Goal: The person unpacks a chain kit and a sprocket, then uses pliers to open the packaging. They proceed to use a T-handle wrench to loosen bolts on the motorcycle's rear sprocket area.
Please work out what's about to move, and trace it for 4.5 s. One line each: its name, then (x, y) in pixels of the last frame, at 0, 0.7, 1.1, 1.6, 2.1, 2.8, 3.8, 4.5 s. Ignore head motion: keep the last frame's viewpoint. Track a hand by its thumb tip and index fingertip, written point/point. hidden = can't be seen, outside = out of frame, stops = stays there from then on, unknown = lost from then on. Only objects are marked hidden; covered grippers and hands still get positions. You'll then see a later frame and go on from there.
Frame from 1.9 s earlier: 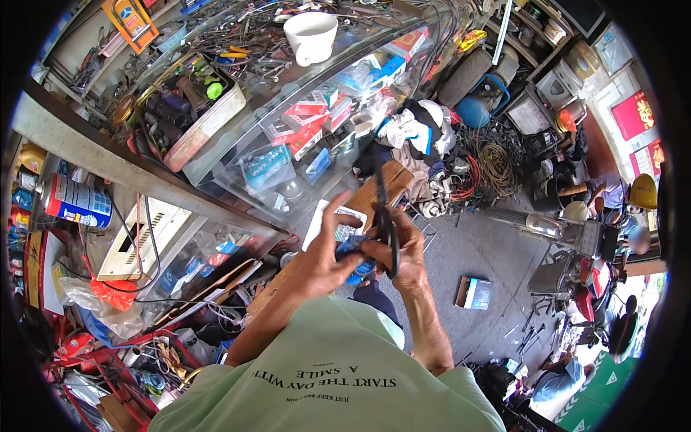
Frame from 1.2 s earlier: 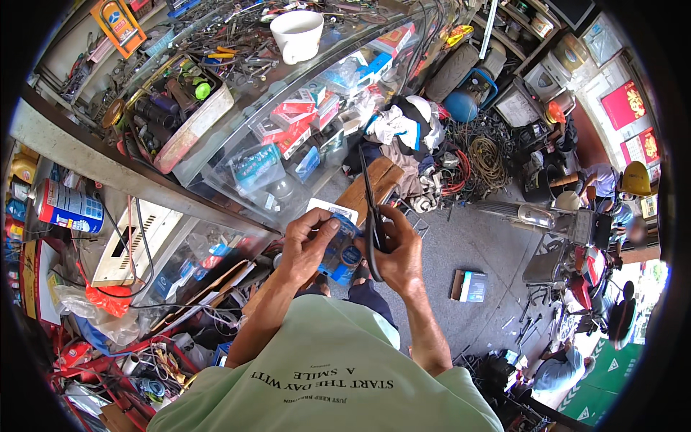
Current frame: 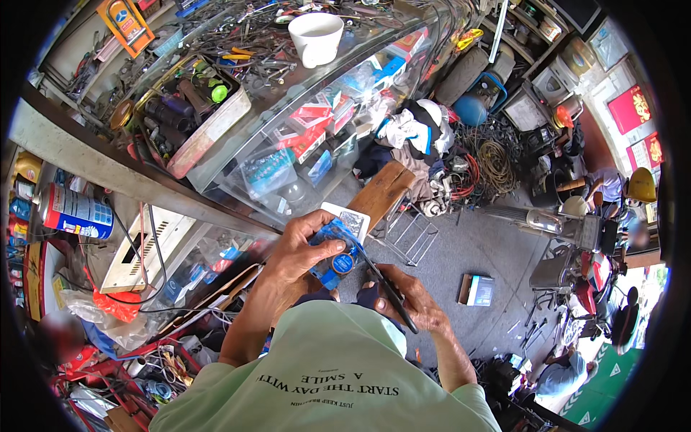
black scissors: (387, 286) (379, 290) (375, 288) (369, 288) (361, 289) (355, 288) (278, 295) (280, 294)
blue sprocket package: (335, 255) (324, 257) (323, 262) (322, 272) (318, 281) (317, 284) (242, 304) (244, 309)
left hand: (344, 246)/(344, 231) (338, 248)/(335, 226) (335, 252)/(329, 223) (338, 264)/(331, 225) (332, 271)/(333, 234) (325, 263)/(333, 232) (243, 291)/(243, 273) (249, 289)/(250, 277)
right hand: (373, 305)/(374, 272) (369, 309)/(371, 276) (365, 309)/(370, 287) (358, 308)/(366, 289) (347, 308)/(358, 285) (345, 304)/(360, 291) (269, 313)/(267, 291) (273, 311)/(278, 302)

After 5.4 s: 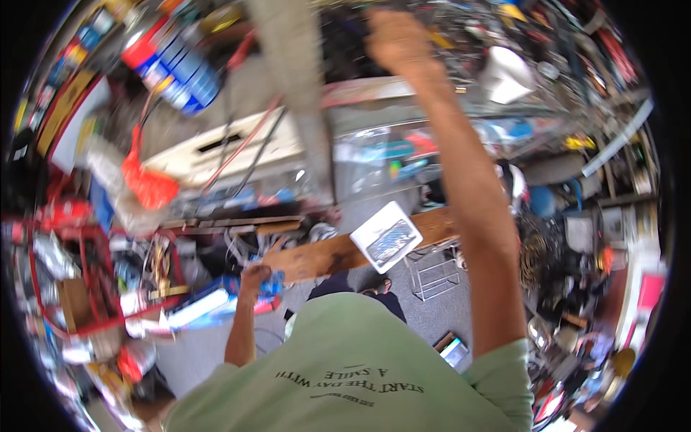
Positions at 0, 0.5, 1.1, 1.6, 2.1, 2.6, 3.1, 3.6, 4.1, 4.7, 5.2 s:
blue sprocket package: (269, 282) (288, 327) (334, 381) (312, 295) (315, 302) (315, 302) (315, 302) hidden hidden hidden hidden
small black sprocket: hidden hidden (323, 287) (323, 287) (340, 294) (363, 303) (362, 220) (375, 277) (398, 364) (440, 414) (474, 426)
white tray with chain: (385, 237) (385, 237) (385, 237) (385, 237) (385, 237) (385, 237) (384, 236) (383, 294) (389, 376) (427, 423) outside
left hand: (264, 271)/(265, 268) (280, 326)/(275, 320) (327, 384)/(320, 380) (318, 295)/(312, 292) (330, 289)/(325, 288) (368, 303)/(360, 309) (364, 222)/(362, 216) (378, 277)/(376, 276) (396, 364)/(396, 363) (437, 418)/(440, 409) (472, 429)/(472, 423)
right hand: (364, 28)/(366, 31) (393, 60)/(407, 38) (388, 334)/(392, 331) (413, 312)/(416, 310) (412, 310)/(414, 308) (412, 305)/(411, 309) (380, 251)/(381, 258) (372, 305)/(371, 309) (371, 378)/(364, 374) (407, 420)/(404, 416) (442, 430)/(439, 428)

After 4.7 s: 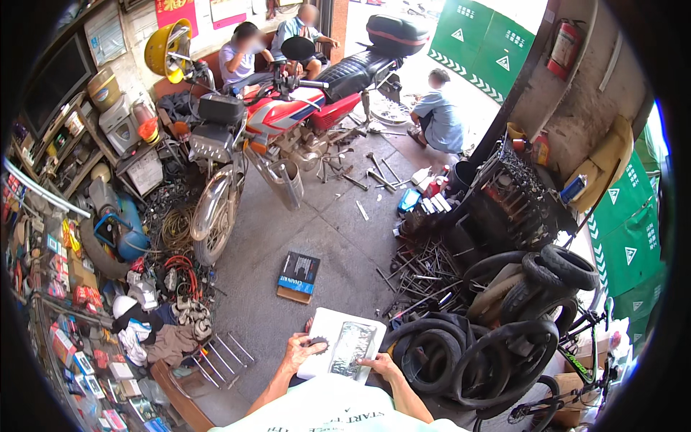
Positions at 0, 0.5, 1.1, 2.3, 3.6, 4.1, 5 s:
small black sprocket: (317, 346) (329, 255) (358, 189) (342, 202) hidden hidden hidden
white tray with chain: (342, 348) (350, 268) (374, 199) (353, 207) (310, 209) stops
left hand: (324, 348)/(316, 341) (334, 259)/(330, 259) (360, 196)/(354, 197) (343, 206)/(340, 208) (333, 193)/(332, 192) (387, 193)/(389, 195) (382, 208)/(390, 206)
right hand: (356, 362)/(358, 359) (363, 289)/(364, 288) (389, 212)/(388, 214) (364, 210)/(367, 213) (327, 202)/(329, 203) (364, 203)/(366, 203) (435, 255)/(438, 259)

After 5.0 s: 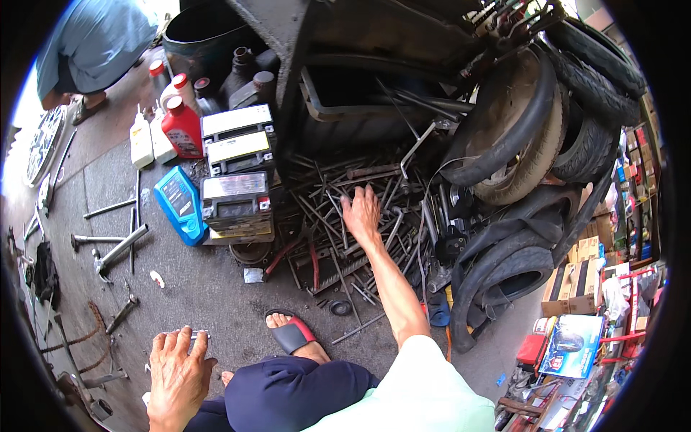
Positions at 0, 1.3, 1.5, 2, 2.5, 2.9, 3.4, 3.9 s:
steel T-handle wrench: hidden (371, 225) (370, 218) (272, 251) (104, 302) (93, 377) (94, 388) (92, 399)
left hand: (212, 368)/(201, 336) (199, 358)/(188, 346) (201, 360)/(190, 345) (224, 338)/(209, 328) (66, 372)/(82, 356) unknown
right hand: (344, 199)/(355, 194) (376, 212)/(386, 205) (369, 212)/(370, 212) (360, 249)/(372, 251) (130, 367)/(117, 355) unknown

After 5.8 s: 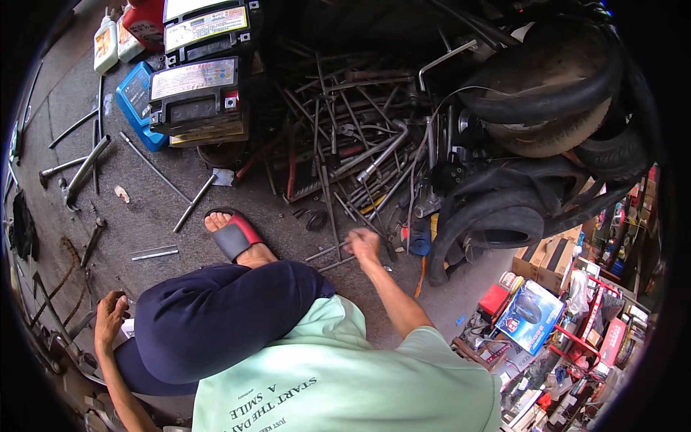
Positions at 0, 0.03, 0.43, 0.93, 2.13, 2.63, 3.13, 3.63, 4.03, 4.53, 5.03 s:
slim steel T-handle wrench: hidden hidden hidden hidden hidden hidden hidden hidden hidden (361, 136) (369, 171)
right hand: (351, 232)/(346, 232) (358, 234)/(355, 235) (381, 230)/(388, 226) (365, 229)/(374, 222) (343, 205)/(351, 207) (361, 154)/(365, 153) (349, 143)/(356, 136) (321, 168)/(328, 162) (327, 158)/(331, 152) (341, 121)/(346, 122) (367, 166)/(360, 177)

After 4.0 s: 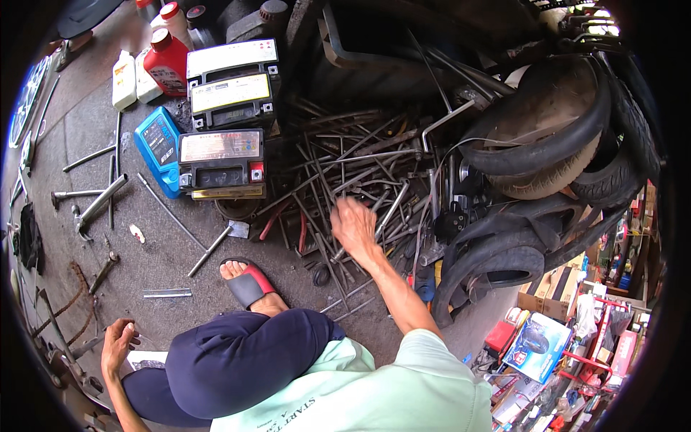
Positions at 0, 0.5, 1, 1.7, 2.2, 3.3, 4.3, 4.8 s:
slim steel T-handle wrench: hidden (368, 193) (376, 227) (408, 281) (372, 366) (357, 288) (382, 274) (384, 285)
left hand: (131, 325)/(134, 326) (131, 335)/(133, 334) (134, 331)/(134, 329) (215, 394)/(203, 370) (221, 383)/(208, 370) (207, 337)/(197, 324) stops
right hand: (338, 214)/(341, 209) (351, 180)/(355, 180) (375, 222)/(368, 233) (415, 272)/(404, 278) (375, 352)/(369, 355) (341, 302)/(350, 294) (375, 292)/(378, 294) (398, 290)/(401, 291)

